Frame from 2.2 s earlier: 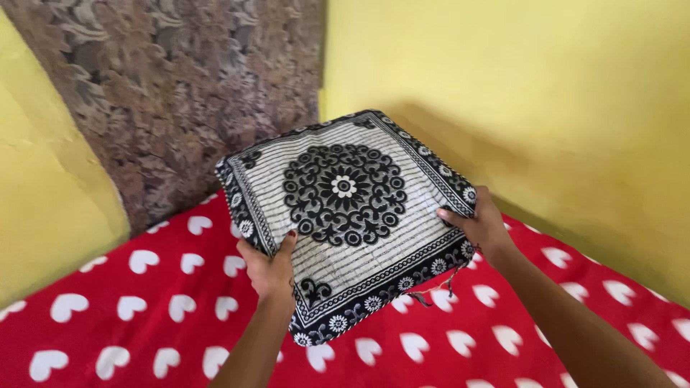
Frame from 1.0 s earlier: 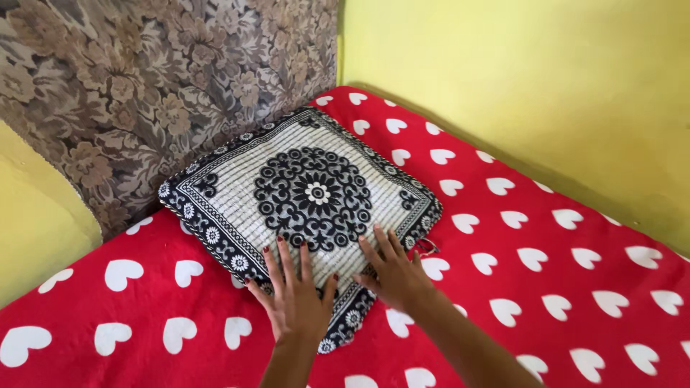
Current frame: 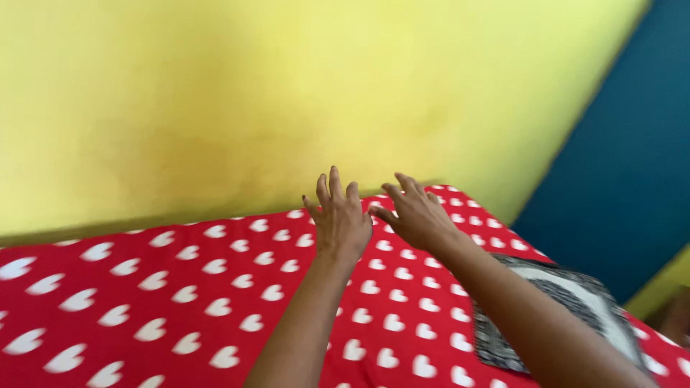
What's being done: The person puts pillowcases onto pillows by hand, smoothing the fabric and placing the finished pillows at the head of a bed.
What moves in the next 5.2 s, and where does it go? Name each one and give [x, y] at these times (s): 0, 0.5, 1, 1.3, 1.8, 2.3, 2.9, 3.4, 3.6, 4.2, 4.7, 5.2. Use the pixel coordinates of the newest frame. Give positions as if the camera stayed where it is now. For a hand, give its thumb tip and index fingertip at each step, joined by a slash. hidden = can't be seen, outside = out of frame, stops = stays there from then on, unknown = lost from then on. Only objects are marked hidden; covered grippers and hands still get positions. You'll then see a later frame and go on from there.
black-and-white pillowcase with black back: [566, 307] [566, 307] [566, 307] [566, 307] [566, 307] [566, 307] [566, 307] [598, 332] [615, 326] [685, 307] [630, 260] [632, 265]
left hand: [367, 216]/[349, 189] [547, 191]/[528, 163] [522, 265]/[504, 237] [515, 308]/[499, 280] [503, 367]/[494, 342] outside outside outside outside/[501, 376] [591, 290]/[591, 283] [555, 128]/[544, 120] [531, 141]/[519, 131]
right hand: [372, 212]/[387, 186] [639, 206]/[664, 186] [607, 249]/[631, 238] [590, 312]/[612, 305] outside outside outside outside outside/[561, 381] [684, 351]/[673, 333] outside outside

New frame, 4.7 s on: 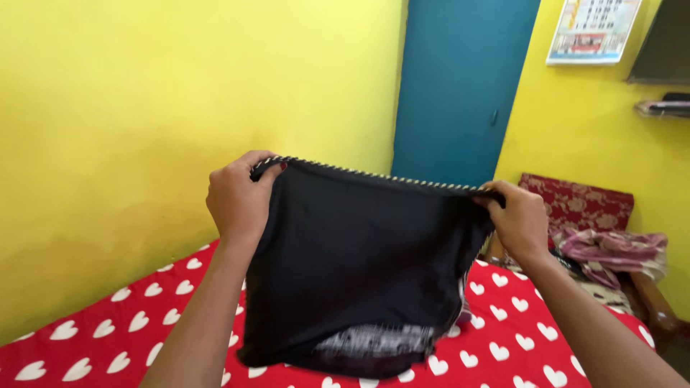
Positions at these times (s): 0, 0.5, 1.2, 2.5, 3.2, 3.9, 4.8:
black-and-white pillowcase with black back: [361, 267] [368, 269] [328, 307] [316, 321] [315, 350] [315, 352] [317, 339]
left hand: [278, 163]/[270, 157] [269, 178]/[260, 170] [247, 265]/[237, 266] outside outside outside outside
right hand: [484, 194]/[488, 181] [480, 183]/[488, 175] [418, 245]/[429, 242] [404, 376]/[399, 354] [419, 376]/[420, 384] [382, 376]/[383, 357] outside

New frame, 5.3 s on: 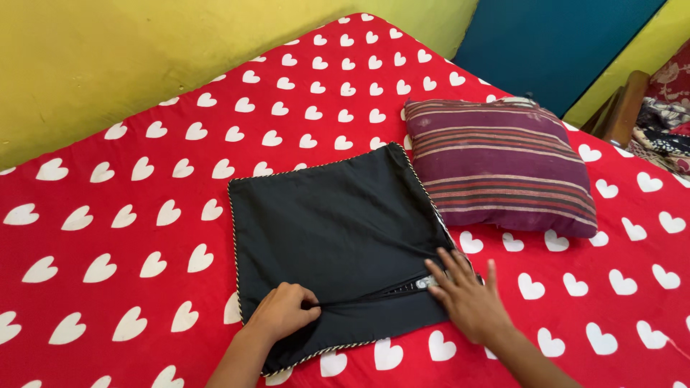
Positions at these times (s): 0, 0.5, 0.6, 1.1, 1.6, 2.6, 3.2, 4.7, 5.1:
black-and-white pillowcase with black back: [341, 253] [339, 247] [340, 248] [338, 250] [341, 247] [347, 248] [349, 265] [343, 276] [343, 276]
left hand: [317, 311]/[314, 304] [379, 301]/[371, 269] [370, 313]/[362, 276] [297, 321]/[280, 281] [378, 328]/[365, 283] [257, 309]/[259, 302] [269, 334]/[275, 313] [316, 301]/[305, 265] [292, 267]/[271, 238]
right hand: [434, 290]/[428, 257] [379, 297]/[377, 265] [387, 306]/[388, 272] [438, 289]/[450, 254] [372, 315]/[369, 275] [472, 292]/[462, 267] [467, 310]/[457, 288] [387, 296]/[392, 257] [399, 260]/[407, 233]

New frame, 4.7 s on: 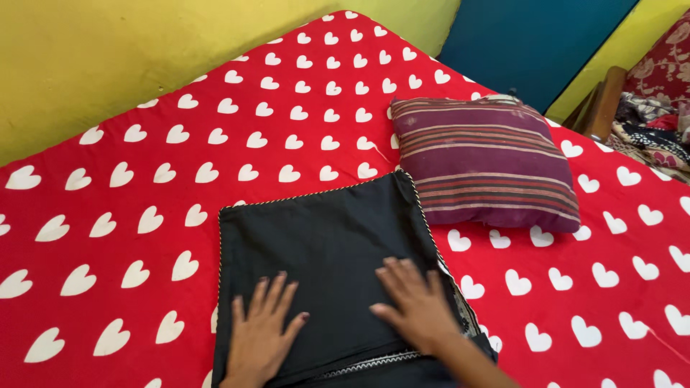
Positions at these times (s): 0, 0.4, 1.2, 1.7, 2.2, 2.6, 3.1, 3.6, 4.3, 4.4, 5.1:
black-and-white pillowcase with black back: [334, 291] [334, 291] [334, 291] [334, 291] [334, 291] [334, 291] [334, 291] [334, 291] [332, 262] [328, 258] [274, 85]
left hand: [303, 317]/[291, 278] [278, 282]/[255, 251] [302, 239]/[288, 211] [273, 228]/[250, 199] [246, 281]/[227, 256] [287, 301]/[269, 263] [300, 323]/[284, 282] [254, 270]/[236, 241] [230, 198]/[232, 197] [216, 187]/[220, 191] [24, 17]/[46, 19]
right hand: [378, 309]/[382, 267] [389, 271]/[397, 243] [337, 229]/[338, 201] [363, 211]/[373, 183] [413, 264]/[420, 232] [402, 284]/[407, 256] [396, 311]/[395, 274] [409, 252]/[412, 228] [390, 190]/[391, 176] [391, 176]/[394, 165] [438, 61]/[452, 47]

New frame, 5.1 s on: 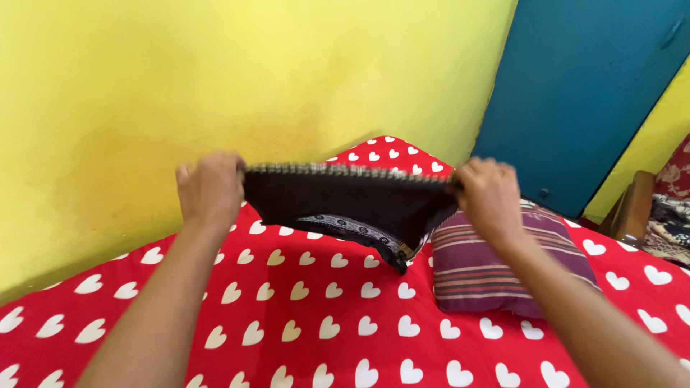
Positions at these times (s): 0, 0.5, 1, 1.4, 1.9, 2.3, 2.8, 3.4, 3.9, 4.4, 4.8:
black-and-white pillowcase with black back: [350, 203] [356, 312] [360, 330] stops
left hand: [235, 172]/[242, 172] outside outside/[330, 381] outside/[336, 365] [361, 373]/[347, 337] [321, 359]/[307, 326] [347, 343]/[341, 324] [352, 306]/[342, 291] [297, 343]/[276, 322] [323, 370]/[305, 342] outside/[325, 378]
right hand: [451, 188]/[459, 181] [454, 355]/[447, 352] [394, 378]/[393, 361] outside/[401, 371] [384, 371]/[387, 340] [431, 352]/[435, 315] [383, 335]/[387, 309] [364, 307]/[367, 286] [412, 321]/[422, 297] [413, 348]/[427, 316] [425, 383]/[432, 345]

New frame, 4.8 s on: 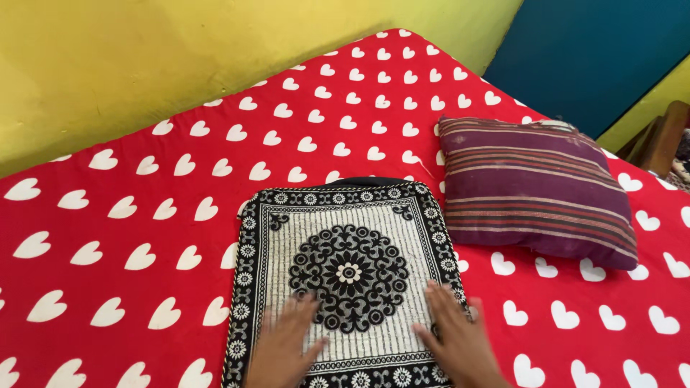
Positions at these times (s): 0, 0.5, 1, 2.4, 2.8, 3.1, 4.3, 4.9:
black-and-white pillowcase with black back: [348, 277] [348, 277] [348, 277] [321, 119] [335, 224] [342, 234] [300, 222] [300, 222]
purple striped pillow: [535, 189] [535, 189] [535, 189] [535, 189] [535, 189] [535, 189] [546, 176] [511, 196]
left hand: [321, 343]/[307, 307] [373, 352]/[354, 308] [263, 292]/[236, 259] [172, 142]/[171, 125] [232, 297]/[235, 281] [235, 287]/[251, 271] [469, 180]/[442, 182] [434, 167]/[407, 161]
right hand: [418, 324]/[431, 283] [361, 336]/[378, 295] [426, 270]/[441, 242] [470, 139]/[475, 129] [456, 265]/[456, 251] [468, 268]/[467, 250] [621, 217]/[609, 230] [593, 217]/[586, 230]

